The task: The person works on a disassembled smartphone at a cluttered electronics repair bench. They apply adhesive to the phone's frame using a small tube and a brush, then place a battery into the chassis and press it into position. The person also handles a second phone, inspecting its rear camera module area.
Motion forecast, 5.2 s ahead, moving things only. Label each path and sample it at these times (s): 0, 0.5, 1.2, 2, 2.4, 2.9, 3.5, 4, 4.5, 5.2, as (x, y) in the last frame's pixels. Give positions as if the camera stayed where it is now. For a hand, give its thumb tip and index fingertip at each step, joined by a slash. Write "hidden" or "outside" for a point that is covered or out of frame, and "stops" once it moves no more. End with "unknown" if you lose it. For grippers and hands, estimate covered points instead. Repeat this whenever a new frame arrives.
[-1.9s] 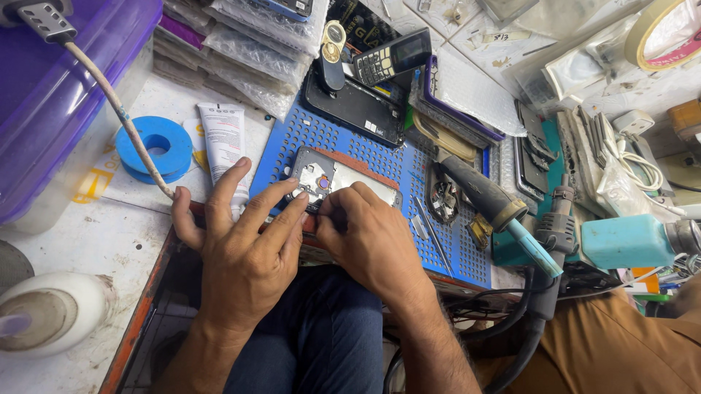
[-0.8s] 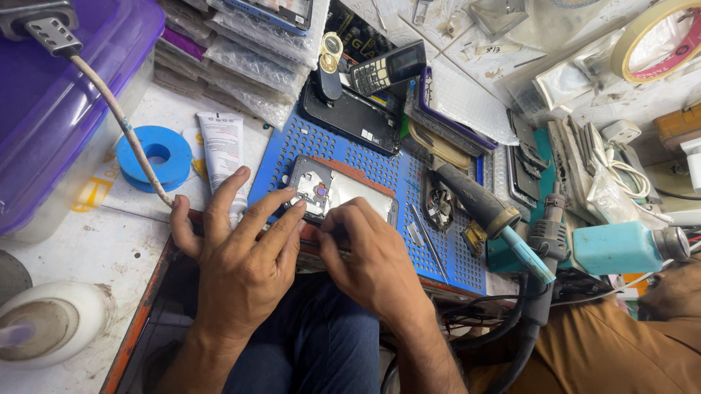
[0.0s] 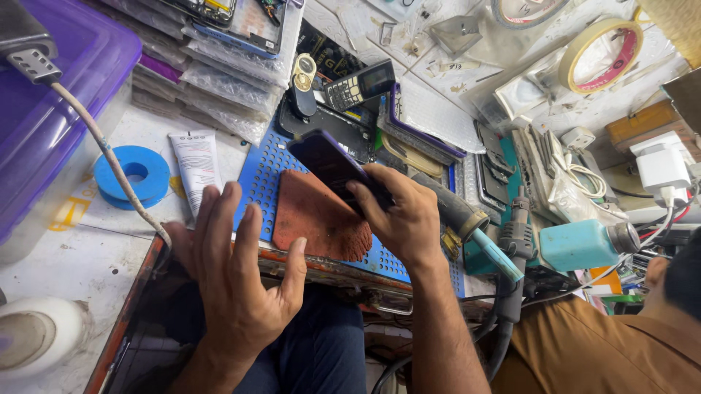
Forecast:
purple-edged smartphone with black printed screen film: (340, 170) (300, 256) (305, 273) (304, 266) (314, 290) (318, 301) (310, 300) (314, 294) stops
left hand: (300, 241)/(248, 205) (311, 246)/(299, 212) (320, 260)/(310, 219) (318, 257)/(306, 228) (319, 264)/(328, 240) (324, 271)/(343, 254) (314, 267)/(331, 263) (320, 272)/(325, 239) (328, 279)/(324, 244) (328, 281)/(322, 244)
right hand: (352, 187)/(363, 170) (324, 281)/(333, 252) (351, 268)/(366, 219) (345, 266)/(343, 258) (353, 269)/(345, 270) (360, 259)/(354, 259) (391, 267)/(390, 273) (372, 285)/(367, 271) (340, 307)/(359, 280) (341, 305)/(356, 283)

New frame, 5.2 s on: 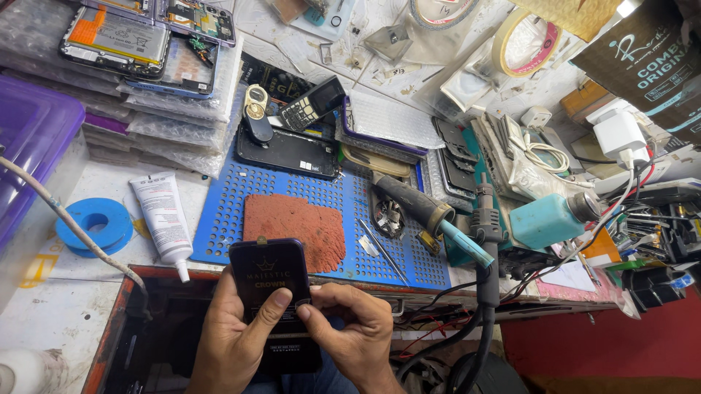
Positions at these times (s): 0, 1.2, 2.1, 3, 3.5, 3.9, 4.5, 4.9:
purple-edged smartphone with black printed screen film: (275, 306) (276, 311) (276, 311) (276, 315) (275, 316) (278, 317) stops
left hand: (285, 292)/(278, 260) (286, 298)/(272, 253) (285, 299)/(274, 257) (280, 301)/(274, 261) (277, 295)/(280, 259) (282, 300)/(284, 261) (290, 306)/(291, 265) (291, 305)/(290, 263)
right hand: (303, 313)/(314, 290) (304, 317)/(315, 293) (303, 320)/(314, 297) (302, 324)/(315, 300) (327, 309)/(320, 302) (338, 299)/(331, 299) (339, 298)/(334, 287) (339, 295)/(336, 292)

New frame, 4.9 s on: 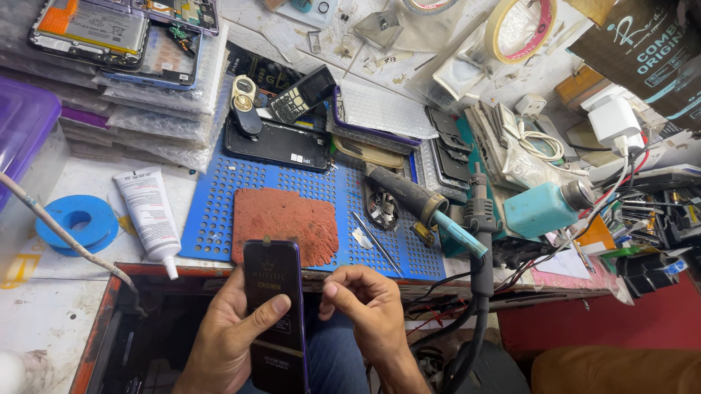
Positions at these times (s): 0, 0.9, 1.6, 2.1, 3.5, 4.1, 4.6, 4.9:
purple-edged smartphone with black printed screen film: (275, 315) (279, 320) (279, 320) (279, 321) (261, 315) (263, 296) (300, 231) (302, 224)
small flat metal blade: (361, 238) (361, 238) (361, 238) (361, 238) (362, 235) (354, 241) (362, 218) (364, 202)
left hand: (283, 301)/(283, 259) (294, 307)/(283, 254) (294, 307)/(286, 257) (296, 311)/(283, 257) (276, 299)/(264, 259) (275, 273)/(272, 239) (328, 214)/(315, 175) (323, 203)/(313, 176)
right hand: (332, 290)/(330, 287) (317, 303)/(313, 307) (316, 305)/(314, 307) (316, 307)/(315, 309) (362, 244)/(367, 228) (356, 245)/(359, 240) (360, 224)/(357, 221) (356, 218)/(354, 207)

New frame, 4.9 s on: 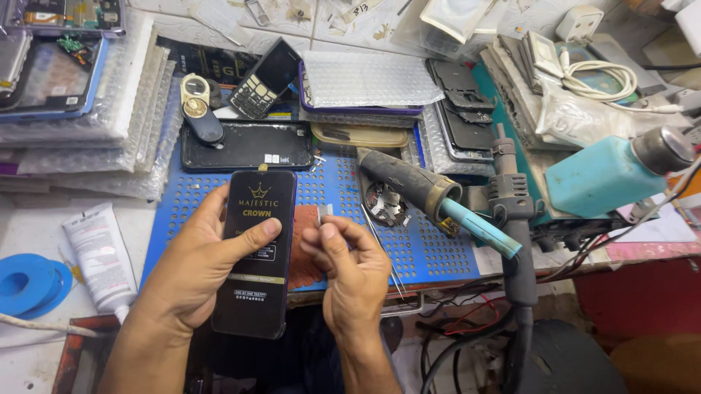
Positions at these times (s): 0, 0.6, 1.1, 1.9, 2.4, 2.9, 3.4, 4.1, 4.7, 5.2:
purple-edged smartphone with black printed screen film: (255, 253) (263, 247) (264, 241) (266, 239) (267, 242) (269, 242) (269, 242) (271, 242) (267, 249) (268, 249)
small flat metal blade: (325, 213) (311, 218) (311, 214) (313, 220) (314, 218) (316, 218) (316, 222) (323, 220) (318, 220) (318, 219)
left hand: (273, 224)/(267, 188) (280, 223)/(262, 184) (284, 221)/(260, 179) stops
right hand: (328, 230)/(329, 213) (312, 230)/(313, 212) (310, 227)/(313, 210) (311, 231)/(315, 215) (314, 230)/(318, 214) (314, 232)/(317, 215) (314, 234)/(317, 219) (321, 232)/(324, 216) (319, 234)/(317, 217) (317, 232)/(318, 216)

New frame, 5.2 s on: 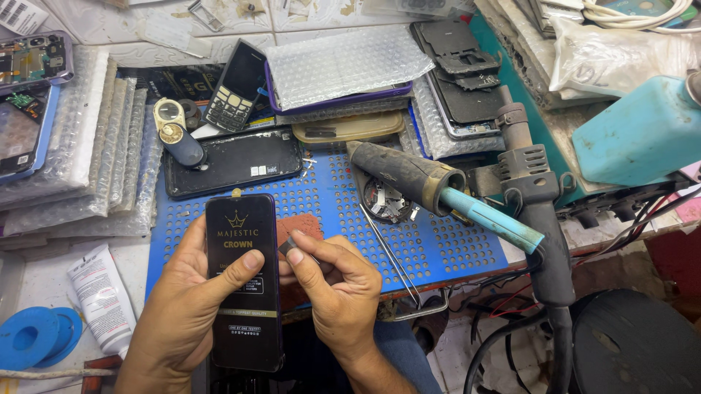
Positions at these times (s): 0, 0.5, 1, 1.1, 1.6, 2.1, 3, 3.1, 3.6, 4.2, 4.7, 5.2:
purple-edged smartphone with black printed screen film: (244, 282) (243, 282) (236, 279) (236, 279) (233, 291) stops
left hand: (259, 254)/(251, 211) (257, 254)/(249, 211) (246, 255)/(237, 206) (245, 257)/(235, 205) (246, 266)/(236, 213) (246, 268)/(237, 211) (247, 266)/(242, 216) stops
right hand: (296, 257)/(295, 238) (296, 258)/(296, 240) (291, 249)/(296, 232) (289, 250)/(293, 240) (278, 258)/(273, 259) (278, 260)/(276, 260) (280, 256)/(277, 258) (279, 256)/(276, 257) (278, 261)/(276, 260) stops

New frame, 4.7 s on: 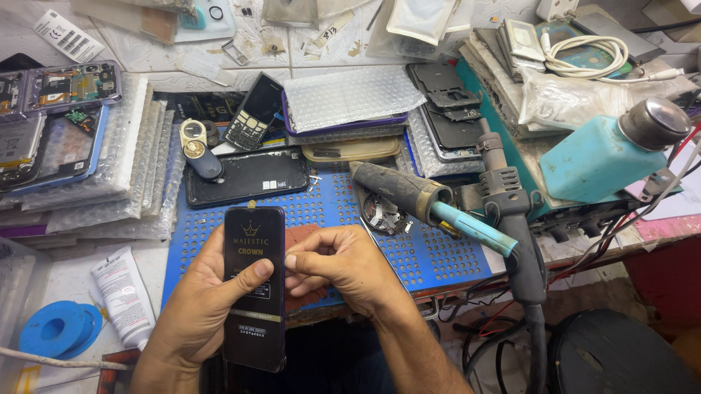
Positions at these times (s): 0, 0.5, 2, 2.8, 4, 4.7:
purple-edged smartphone with black printed screen film: (254, 289) (254, 288) (255, 271) (234, 302) (240, 300) (244, 299)
left hand: (265, 262)/(262, 221) (264, 261)/(263, 221) (248, 301)/(193, 241) (215, 341)/(213, 310) (219, 339)/(215, 311) (223, 334)/(218, 310)
right hand: (292, 257)/(289, 259) (291, 258)/(289, 260) (297, 288)/(288, 271) (278, 305)/(260, 298) stops

